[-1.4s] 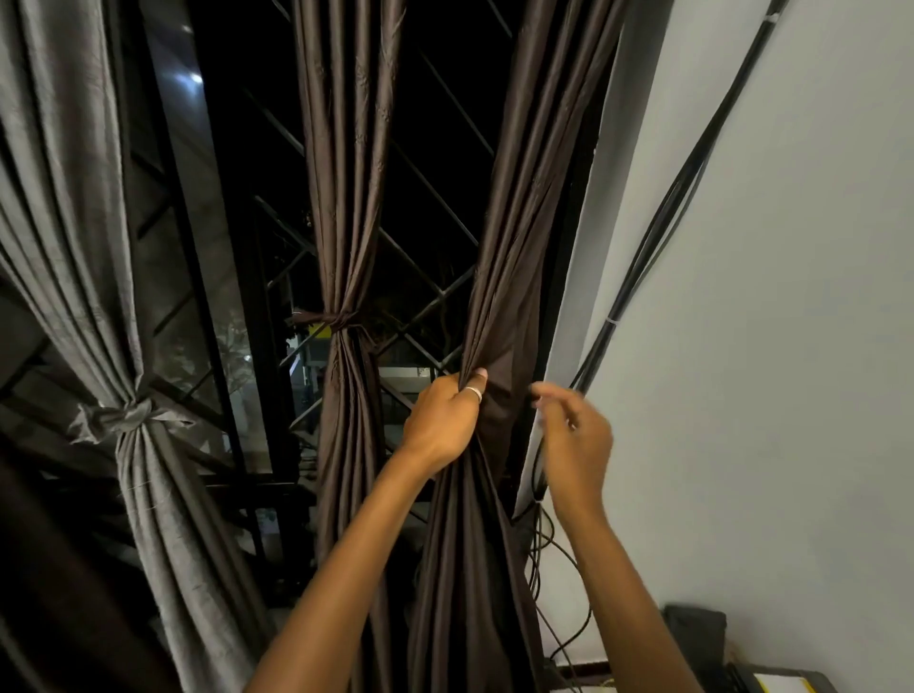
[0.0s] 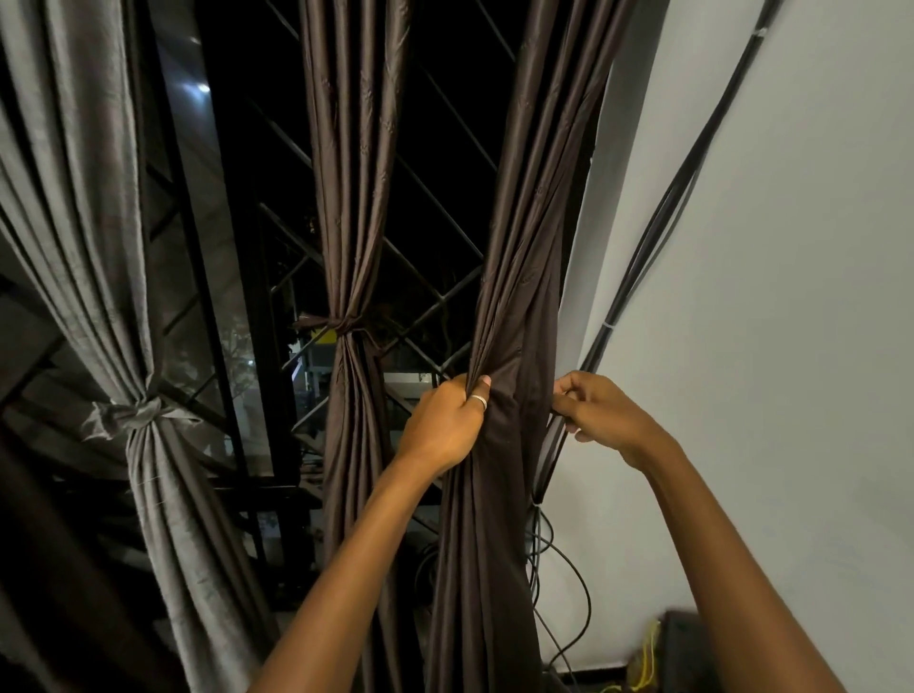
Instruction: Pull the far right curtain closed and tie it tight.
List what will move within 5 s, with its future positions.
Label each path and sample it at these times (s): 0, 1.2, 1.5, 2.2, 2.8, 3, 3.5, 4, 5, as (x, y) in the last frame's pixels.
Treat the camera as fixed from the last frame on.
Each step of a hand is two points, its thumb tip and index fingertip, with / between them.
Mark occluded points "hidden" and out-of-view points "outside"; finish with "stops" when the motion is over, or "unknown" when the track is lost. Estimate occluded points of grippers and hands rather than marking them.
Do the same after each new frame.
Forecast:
dark brown curtain: (511, 364) (476, 352) (468, 337) (482, 352) (488, 353) (483, 351) (475, 348) (471, 340) (477, 335)
brown fabric curtain tie: hidden (465, 417) (459, 414) (464, 415) (481, 410) (478, 417) (473, 398) (470, 383) (487, 392)
left hand: (485, 374)/(485, 398) (480, 376)/(431, 420) (452, 355)/(448, 420) (465, 381)/(468, 417) (473, 379)/(483, 415) (481, 375)/(457, 417) (475, 380)/(481, 388) (457, 379)/(469, 390) (483, 394)/(476, 388)
right hand: (550, 395)/(548, 401) (476, 404)/(469, 391) (466, 400)/(461, 388) (473, 406)/(469, 384) (474, 433)/(471, 414) (475, 435)/(466, 432) (487, 423)/(476, 414) (481, 365)/(481, 361) (486, 342)/(499, 361)

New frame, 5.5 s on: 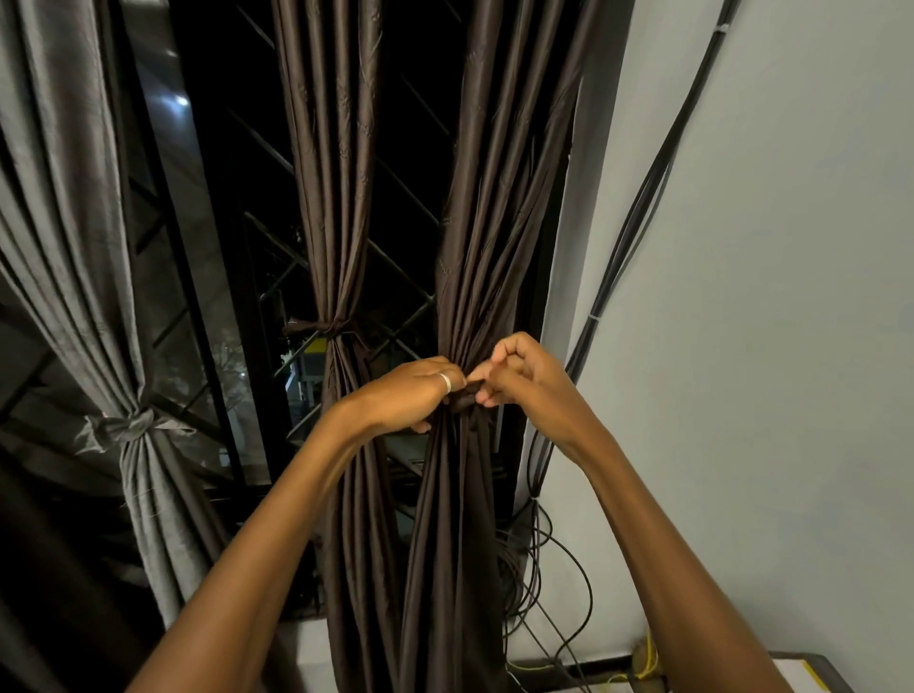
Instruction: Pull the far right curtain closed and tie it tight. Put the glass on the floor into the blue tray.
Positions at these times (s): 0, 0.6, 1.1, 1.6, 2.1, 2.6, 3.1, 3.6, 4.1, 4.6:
dark brown curtain: (471, 336) (476, 344) (475, 347) (480, 353) (469, 350) (435, 686) stops
brown fabric curtain tie: (466, 391) (478, 398) (469, 391) (466, 394) (454, 386) (507, 379) (507, 379) hidden hidden hidden
left hand: (459, 374)/(470, 397) (468, 393)/(479, 408) (458, 398)/(466, 371) (441, 405)/(440, 387) (413, 396)/(413, 388) (424, 408)/(424, 399) (343, 504)/(333, 492) outside outside outside
right hand: (485, 369)/(490, 367) (471, 413)/(481, 399) (485, 395)/(481, 388) (489, 390)/(485, 393) (491, 383)/(489, 389) (510, 397)/(535, 377) (418, 480)/(423, 468) outside outside outside

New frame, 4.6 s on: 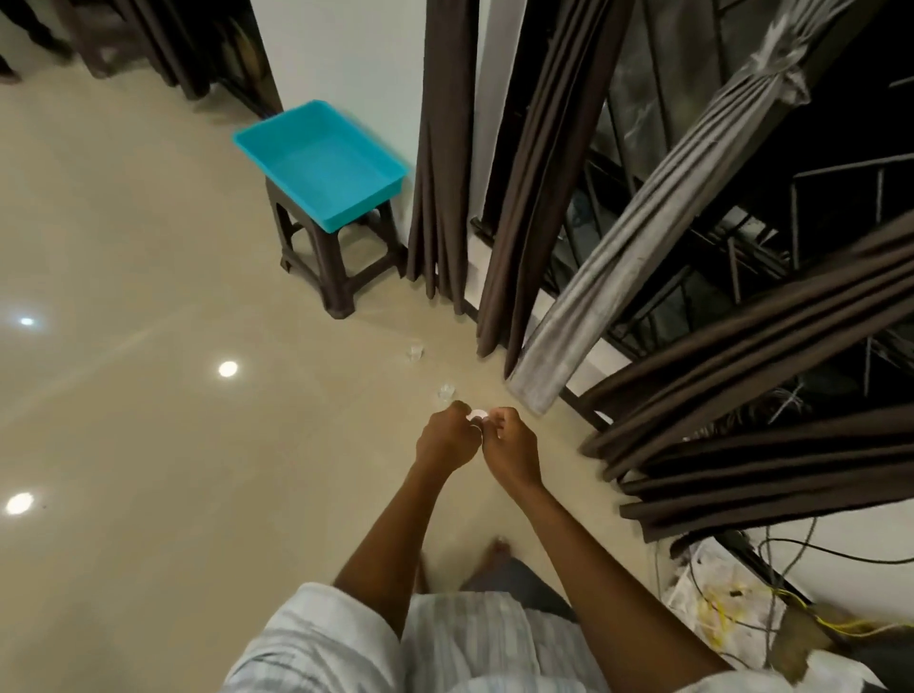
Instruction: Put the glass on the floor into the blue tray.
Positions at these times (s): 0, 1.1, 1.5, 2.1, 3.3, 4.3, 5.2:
clear patterned drinking glass: (416, 351) (416, 351) (416, 351) (416, 351) (416, 351) (412, 347) (406, 253)
left hand: (473, 422)/(466, 411) (455, 300)/(449, 298) (407, 275)/(406, 278) (380, 258)/(379, 263) (406, 334)/(406, 335) (408, 337)/(407, 332) (390, 235)/(395, 232)
right hand: (486, 418)/(488, 417) (476, 291)/(470, 304) (443, 273)/(439, 281) (402, 263)/(407, 272) (419, 347)/(425, 349) (420, 340)/(425, 342) (411, 240)/(417, 243)

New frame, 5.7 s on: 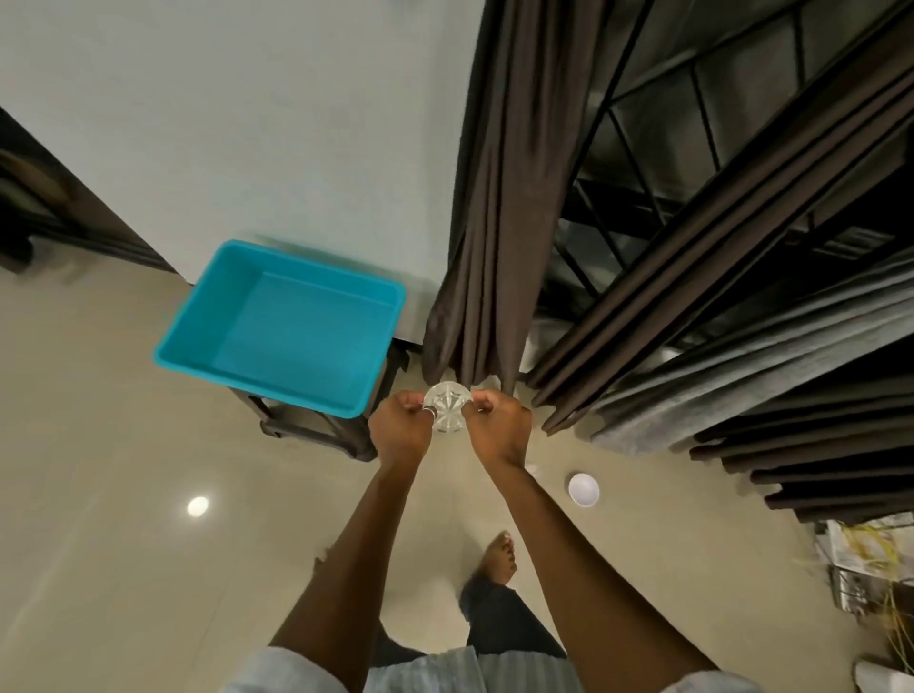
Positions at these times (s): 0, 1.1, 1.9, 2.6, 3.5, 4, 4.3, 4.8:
clear patterned drinking glass: (448, 406) (274, 319) (235, 284) (256, 285) stops
left hand: (424, 406)/(421, 403) (241, 314)/(245, 311) (201, 273)/(209, 271) (227, 272)/(235, 273) (225, 269)/(230, 269) (239, 270)/(249, 270) (264, 281)/(276, 281) (361, 369)/(373, 369)
right hand: (469, 404)/(471, 396) (280, 306)/(284, 308) (237, 275)/(243, 272) (252, 280)/(253, 274) (255, 279)/(278, 278) (249, 269)/(261, 270) (278, 279)/(284, 281) (384, 383)/(379, 383)

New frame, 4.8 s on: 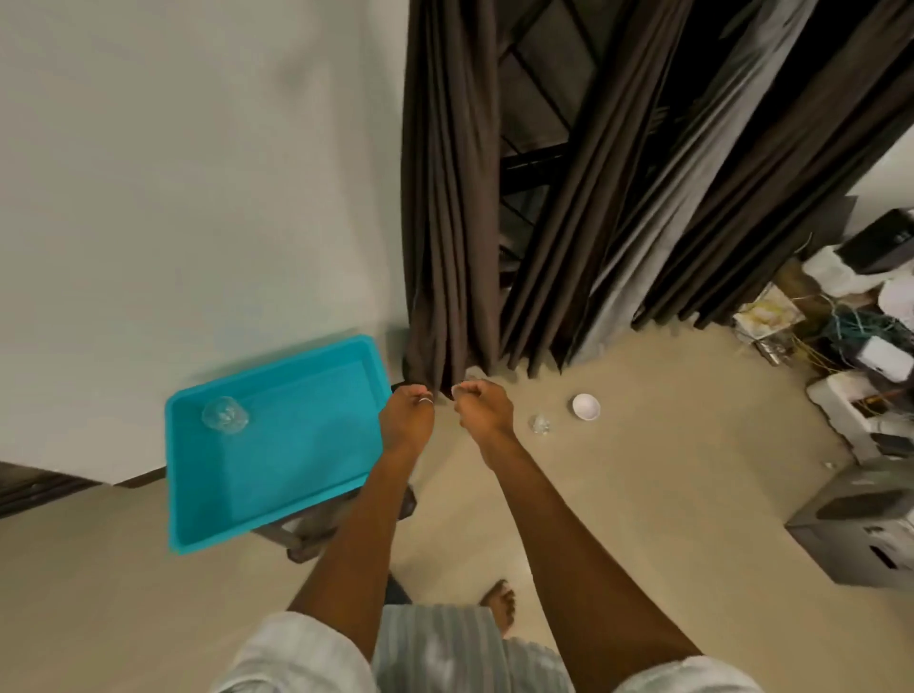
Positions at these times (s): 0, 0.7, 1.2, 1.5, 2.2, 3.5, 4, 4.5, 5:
clear patterned drinking glass: (541, 424) (541, 424) (541, 424) (541, 424) (541, 424) (545, 425) (568, 398) (604, 357) (626, 336)
left hand: (424, 397)/(428, 394) (555, 356)/(564, 354) (575, 347)/(582, 343) (594, 353)/(598, 357) (598, 385)/(604, 383) (544, 422)/(539, 424) (566, 399)/(559, 394) (606, 352)/(596, 348) (634, 333)/(625, 327)
right hand: (456, 391)/(449, 396) (592, 355)/(583, 354) (613, 351)/(601, 345) (628, 349)/(626, 342) (633, 368)/(628, 376) (559, 420)/(553, 420) (583, 386)/(578, 385) (621, 342)/(613, 336) (652, 320)/(641, 318)

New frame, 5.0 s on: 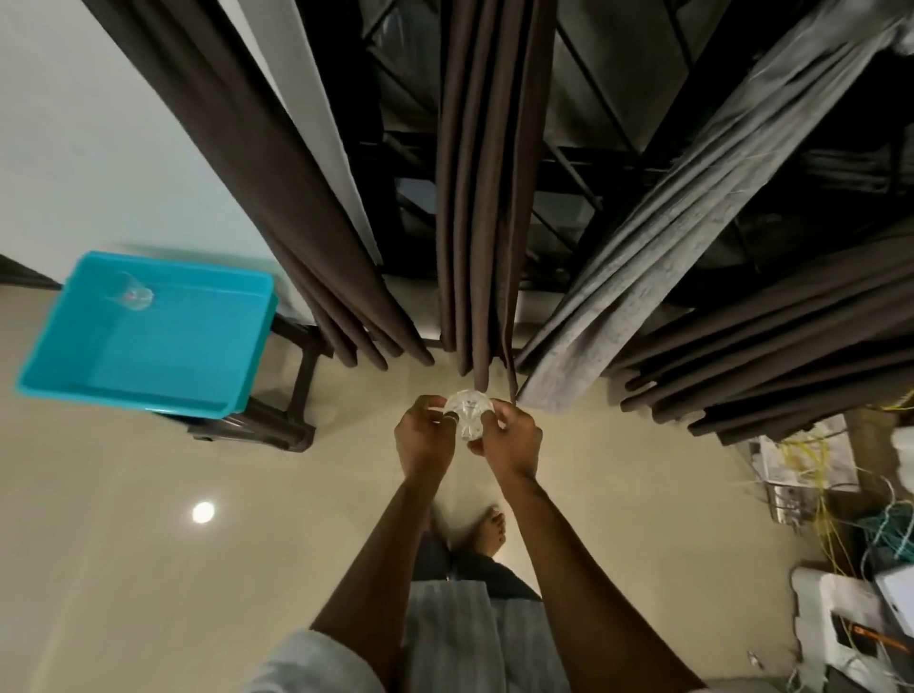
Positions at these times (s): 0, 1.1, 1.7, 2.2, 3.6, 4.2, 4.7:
clear patterned drinking glass: (468, 413) (185, 431) (131, 349) (118, 316) (140, 286) (151, 283) (150, 283)
left hand: (447, 419)/(446, 406) (162, 433)/(167, 425) (106, 354)/(113, 348) (98, 318)/(105, 308) (132, 291)/(144, 285) (145, 294)/(155, 285) (132, 302)/(139, 306)
right hand: (487, 414)/(486, 404) (208, 428)/(211, 414) (154, 344)/(168, 331) (138, 317)/(160, 303) (145, 296)/(155, 290) (150, 289)/(161, 286) (146, 298)/(181, 298)

